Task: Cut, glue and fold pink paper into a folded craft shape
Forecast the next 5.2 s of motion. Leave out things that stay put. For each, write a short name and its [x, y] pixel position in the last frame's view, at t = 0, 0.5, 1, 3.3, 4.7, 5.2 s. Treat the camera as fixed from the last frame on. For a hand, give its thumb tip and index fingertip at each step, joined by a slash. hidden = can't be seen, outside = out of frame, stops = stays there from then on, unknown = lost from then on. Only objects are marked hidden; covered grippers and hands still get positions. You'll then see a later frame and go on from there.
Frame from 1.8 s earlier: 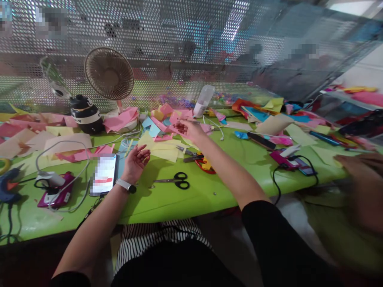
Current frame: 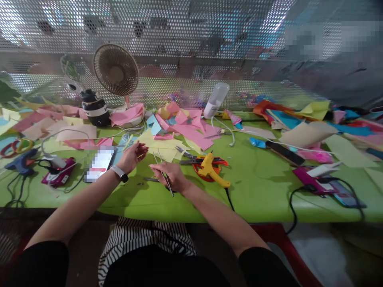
left hand: [140, 141]/[143, 145] [152, 119]/[151, 121] [162, 115]/[161, 116] unknown

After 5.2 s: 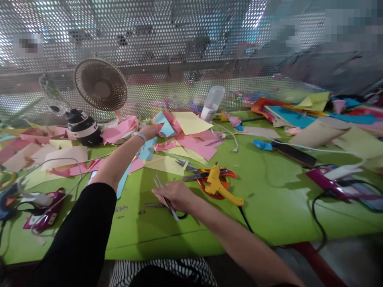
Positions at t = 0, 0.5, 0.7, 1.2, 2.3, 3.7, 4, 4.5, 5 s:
large pink paper sheet: [196, 147] [195, 144] [183, 129] [167, 126] [155, 206] hidden [120, 207] [161, 196] [160, 188]
metal tweezers: [166, 199] [166, 197] [166, 196] [171, 184] hidden hidden hidden hidden hidden
black scissors: [165, 206] [165, 206] [165, 206] [165, 206] hidden [177, 187] [185, 183] [189, 178] [194, 173]
left hand: [157, 137]/[159, 137] [163, 127]/[158, 126] [163, 113]/[160, 114] [144, 105]/[142, 105] [133, 260]/[144, 249] unknown
right hand: [158, 195]/[153, 193] [158, 195]/[157, 195] [160, 194]/[154, 192] [162, 184]/[158, 179] [169, 146]/[169, 143] [185, 199]/[175, 187] [193, 202]/[183, 193] [202, 194]/[195, 183] [190, 221]/[195, 220]

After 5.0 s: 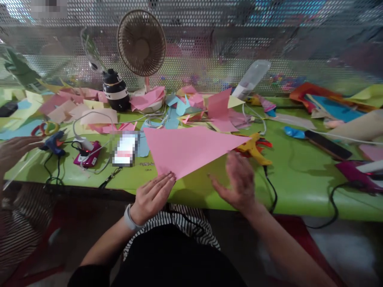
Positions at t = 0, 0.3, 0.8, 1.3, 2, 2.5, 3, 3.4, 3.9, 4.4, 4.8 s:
large pink paper sheet: [186, 148] [182, 158] [185, 165] [189, 162] [192, 162] [185, 158] [182, 157] [180, 155] [186, 156] [184, 155] [183, 154]
left hand: [167, 188]/[177, 179] [172, 195]/[180, 185] [161, 186]/[173, 180] [171, 195]/[180, 183] [166, 181]/[178, 176] [180, 174]/[181, 161] [183, 180]/[188, 164] [196, 193]/[199, 169] [195, 191]/[199, 168] [194, 188]/[198, 165] [194, 187]/[197, 165]
right hand: [212, 175]/[229, 163] [198, 178]/[184, 173] [209, 178]/[196, 173] [218, 182]/[209, 179] [239, 188]/[233, 186] [211, 157]/[208, 158] [202, 151]/[201, 152] [207, 153]/[208, 146] [194, 185]/[199, 163] [192, 179]/[196, 160] [193, 178]/[195, 159]

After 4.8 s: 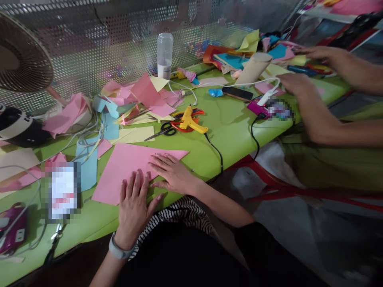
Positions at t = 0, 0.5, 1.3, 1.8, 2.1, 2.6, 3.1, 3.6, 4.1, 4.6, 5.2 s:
large pink paper sheet: [133, 167] [133, 168] [132, 168] [129, 171] [133, 171] [136, 170] [135, 171] [133, 174] [133, 174] [130, 155] [151, 182]
right hand: [152, 187]/[149, 164] [160, 182]/[156, 161] [161, 179]/[158, 161] [163, 181]/[158, 163] [171, 179]/[168, 156] [153, 209]/[146, 179] [181, 178]/[182, 154] [180, 173]/[182, 154] [168, 166]/[170, 153] [168, 158]/[173, 154] [165, 141]/[161, 140]

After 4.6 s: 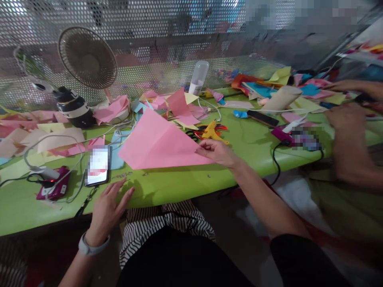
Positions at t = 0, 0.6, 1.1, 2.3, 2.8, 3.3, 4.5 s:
large pink paper sheet: [159, 145] [176, 167] [166, 167] [164, 171] [160, 158] [162, 156] [163, 153]
left hand: [133, 193]/[127, 178] [141, 169]/[147, 161] [139, 172]/[153, 169] [137, 189]/[150, 179] [137, 172]/[129, 182] [139, 166]/[135, 153] [164, 190]/[164, 165]
right hand: [192, 153]/[195, 153] [194, 137]/[189, 138] [189, 166]/[178, 156] [191, 196]/[174, 166] [178, 164]/[175, 163] [173, 156]/[179, 157] [176, 151]/[180, 153]

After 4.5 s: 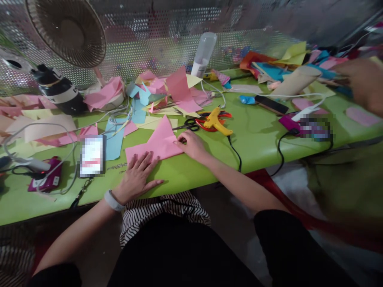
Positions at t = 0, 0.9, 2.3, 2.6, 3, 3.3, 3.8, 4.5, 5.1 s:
large pink paper sheet: [160, 143] [160, 142] [158, 148] [158, 147] [158, 146] [157, 146] [158, 144] [156, 144] [152, 148]
left hand: [160, 182]/[161, 157] [161, 182]/[161, 157] [148, 182]/[134, 155] [166, 191]/[157, 161] unknown
right hand: [174, 142]/[178, 143] [176, 141]/[179, 143] [164, 181]/[155, 156] [163, 181]/[156, 157] [164, 181]/[156, 158] [163, 181]/[155, 157] [162, 183]/[153, 160] [175, 177]/[169, 155] [151, 143]/[153, 142]

